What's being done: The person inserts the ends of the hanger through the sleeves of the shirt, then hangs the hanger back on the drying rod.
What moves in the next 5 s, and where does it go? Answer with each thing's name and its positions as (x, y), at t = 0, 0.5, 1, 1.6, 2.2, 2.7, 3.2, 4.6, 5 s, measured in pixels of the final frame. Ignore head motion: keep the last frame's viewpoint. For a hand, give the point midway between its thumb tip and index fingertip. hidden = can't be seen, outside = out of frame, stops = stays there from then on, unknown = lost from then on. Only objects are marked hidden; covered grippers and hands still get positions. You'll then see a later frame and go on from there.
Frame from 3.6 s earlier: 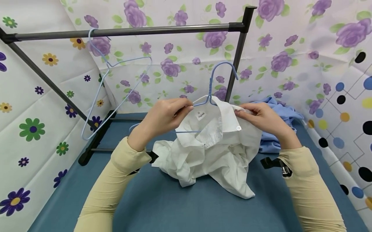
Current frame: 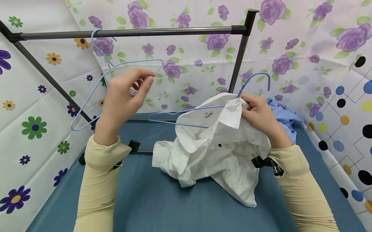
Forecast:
left hand: (153, 81) (145, 100) (171, 128) (190, 137) (173, 130) (159, 121) (157, 119) (152, 109) (156, 104)

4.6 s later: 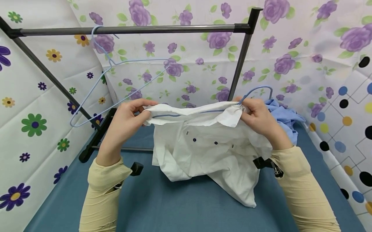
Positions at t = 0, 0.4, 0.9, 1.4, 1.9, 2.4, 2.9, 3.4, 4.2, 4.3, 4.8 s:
white button-up shirt: (210, 147) (210, 147) (210, 145) (210, 143) (208, 142) (213, 142) (212, 137) (213, 137) (213, 139) stops
light blue wire hanger: (237, 106) (237, 106) (242, 103) (248, 98) (245, 95) (248, 89) (256, 87) (260, 86) (243, 95) (239, 97) (225, 100)
left hand: (153, 108) (157, 102) (157, 97) (159, 97) (172, 101) (204, 123) (162, 94) (183, 105) (191, 104) (192, 106) (183, 106)
right hand: (229, 109) (228, 108) (235, 103) (240, 99) (235, 96) (242, 94) (250, 92) (251, 89) (235, 99) (233, 101) (231, 99)

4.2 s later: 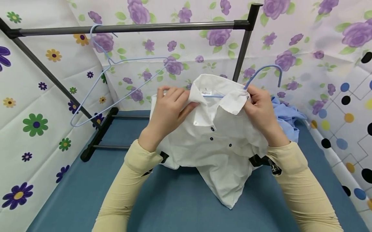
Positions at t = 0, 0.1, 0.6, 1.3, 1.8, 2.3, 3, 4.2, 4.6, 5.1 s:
white button-up shirt: (213, 137) (213, 138) (212, 138) (207, 135) (196, 130) (192, 129) (190, 131) (203, 139) (205, 138) (204, 133)
light blue wire hanger: (242, 93) (239, 95) (225, 98) (205, 86) (188, 74) (177, 73) (175, 75) (208, 90) (217, 85) (231, 74)
left hand: (190, 102) (192, 105) (182, 105) (165, 97) (149, 90) (143, 89) (140, 91) (170, 100) (165, 99) (150, 103)
right hand: (235, 97) (233, 99) (231, 97) (246, 98) (243, 107) (258, 94) (256, 96) (226, 99) (235, 94) (247, 87)

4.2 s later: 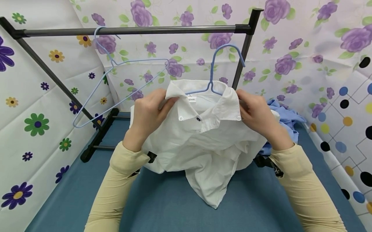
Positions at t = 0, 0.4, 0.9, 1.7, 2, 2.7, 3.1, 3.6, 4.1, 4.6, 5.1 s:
white button-up shirt: (205, 140) (206, 139) (205, 134) (203, 135) (200, 133) (201, 134) (201, 139) (199, 140) (199, 141) stops
light blue wire hanger: (210, 92) (218, 87) (232, 76) (237, 83) (236, 87) (242, 81) (237, 85) (234, 86) (228, 90) (226, 95) (223, 95)
left hand: (172, 101) (167, 100) (152, 104) (127, 96) (119, 85) (124, 86) (138, 109) (126, 99) (163, 108) (169, 118) (165, 114)
right hand: (228, 101) (236, 96) (248, 89) (253, 93) (251, 96) (255, 93) (251, 96) (246, 95) (242, 99) (240, 100) (247, 97)

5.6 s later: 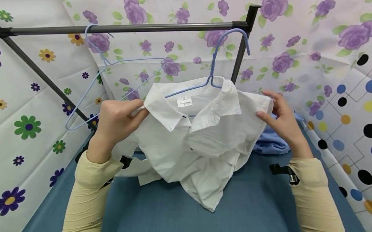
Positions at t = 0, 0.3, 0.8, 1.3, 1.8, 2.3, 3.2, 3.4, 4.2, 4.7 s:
white button-up shirt: (195, 140) (195, 138) (190, 129) (177, 106) (163, 108) (167, 116) (183, 123) (184, 125) (182, 128) (180, 129)
light blue wire hanger: (209, 86) (207, 82) (197, 66) (148, 18) (131, 28) (156, 41) (198, 53) (204, 57) (197, 64) (195, 65)
left hand: (144, 112) (140, 111) (134, 99) (92, 79) (81, 89) (110, 90) (163, 97) (169, 99) (166, 104) (163, 101)
right hand: (256, 104) (244, 123) (241, 124) (242, 94) (215, 94) (210, 93) (209, 92) (209, 93) (207, 98) (207, 99)

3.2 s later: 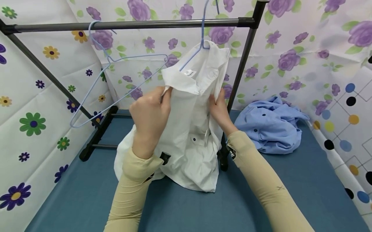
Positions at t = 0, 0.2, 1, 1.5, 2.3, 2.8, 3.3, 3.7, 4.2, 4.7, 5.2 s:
light blue wire hanger: (202, 50) (208, 54) (201, 61) stops
left hand: (166, 96) (172, 98) (169, 103) (166, 100) (200, 114) (220, 120) (245, 124) (246, 122) (243, 125) (246, 132) (246, 133)
right hand: (213, 90) (213, 92) (211, 97) (211, 97) (213, 106) (232, 107) (260, 98) (278, 98) (279, 111) (274, 120) (275, 121)

